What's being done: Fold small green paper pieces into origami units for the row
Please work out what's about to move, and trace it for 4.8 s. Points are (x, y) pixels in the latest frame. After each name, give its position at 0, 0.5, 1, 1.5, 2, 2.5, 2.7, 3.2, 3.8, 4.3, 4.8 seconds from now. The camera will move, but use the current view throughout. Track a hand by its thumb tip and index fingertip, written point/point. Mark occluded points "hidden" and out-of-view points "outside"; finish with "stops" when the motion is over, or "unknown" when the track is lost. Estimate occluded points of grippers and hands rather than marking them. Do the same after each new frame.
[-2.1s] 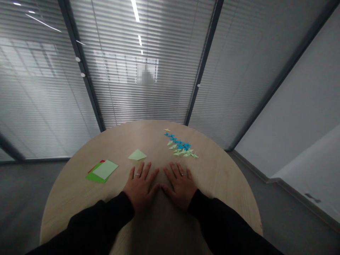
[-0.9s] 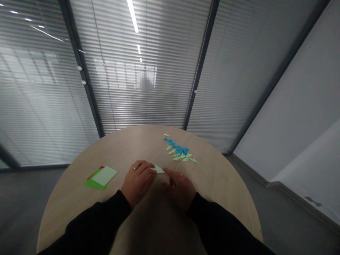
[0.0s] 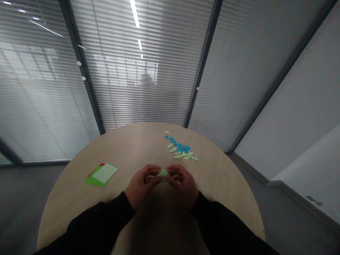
light green folded paper: (163, 174) (163, 177) (165, 181) (165, 180) (163, 177) (161, 176) (159, 177) (157, 178) (161, 172) (164, 169) (165, 169)
left hand: (162, 178)/(159, 170) (162, 177)/(162, 172) (163, 178)/(164, 173) (162, 176)/(162, 174) (159, 172)/(156, 165) (156, 168)/(156, 170) (154, 167)/(156, 168) (152, 165)/(153, 170) (162, 172)/(162, 180) (165, 177)/(166, 183) (166, 180)/(165, 188)
right hand: (166, 176)/(167, 170) (165, 176)/(164, 174) (166, 174)/(165, 177) (167, 173)/(166, 176) (168, 173)/(169, 177) (167, 174)/(169, 178) (166, 176)/(168, 179) (164, 178)/(166, 181) (168, 173)/(169, 178) (171, 170)/(171, 175) (173, 170)/(172, 174)

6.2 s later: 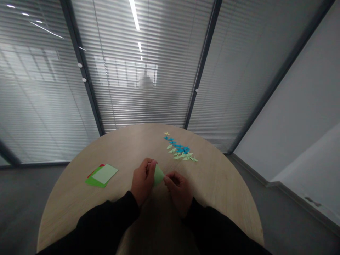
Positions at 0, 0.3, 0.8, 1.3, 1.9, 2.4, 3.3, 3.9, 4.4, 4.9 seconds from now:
light green folded paper: (158, 176) (158, 176) (165, 169) (162, 176) (163, 173) (162, 173) (163, 181) (165, 179) (162, 180) (161, 178)
left hand: (156, 162)/(157, 167) (155, 163)/(156, 168) (160, 169)/(157, 163) (161, 173)/(158, 164) (156, 178)/(159, 175) (162, 177)/(156, 176) (164, 181)/(167, 179) (163, 177)/(160, 170) (159, 172)/(157, 169) (156, 169)/(156, 170)
right hand: (164, 177)/(166, 182) (163, 178)/(164, 182) (165, 173)/(166, 179) (168, 172)/(171, 176) (171, 177)/(167, 171) (167, 177)/(170, 173) (166, 177)/(169, 179) (168, 175)/(170, 177) (167, 176)/(169, 179) (166, 175)/(168, 179)

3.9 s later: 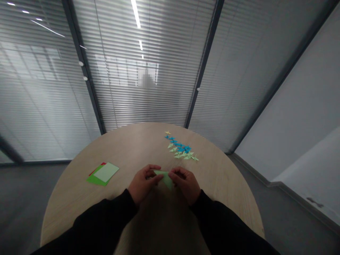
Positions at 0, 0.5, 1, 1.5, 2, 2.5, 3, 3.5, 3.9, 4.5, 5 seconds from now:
light green folded paper: (165, 178) (163, 179) (162, 178) (157, 172) (161, 172) (162, 172) (162, 170) (165, 169) (167, 168) (169, 168) (167, 176)
left hand: (163, 176)/(161, 170) (159, 171)/(157, 168) (157, 168)/(156, 169) (153, 163)/(154, 170) (162, 171)/(163, 172) (165, 174)/(165, 177) (166, 175)/(165, 180) (169, 178)/(168, 185) (169, 177)/(169, 187) (169, 180)/(171, 190) (164, 176)/(166, 175)
right hand: (168, 174)/(170, 176) (167, 175)/(170, 178) (167, 174)/(168, 178) (169, 171)/(168, 176) (166, 173)/(166, 178) (167, 172)/(167, 177) (168, 171)/(167, 176) (171, 169)/(171, 173) (173, 168)/(173, 173) (175, 167)/(176, 174) (170, 170)/(170, 174)

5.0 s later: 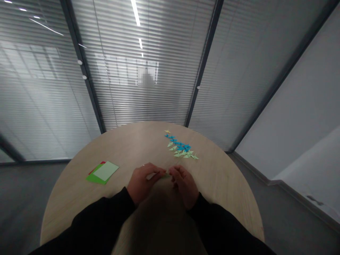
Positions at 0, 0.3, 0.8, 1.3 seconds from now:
light green folded paper: (166, 174) (161, 178) (160, 177) (158, 176)
left hand: (163, 174)/(165, 174) (161, 167)/(162, 169) (159, 166)/(159, 171) (156, 163)/(157, 166)
right hand: (169, 169)/(170, 173) (164, 174)/(165, 178) stops

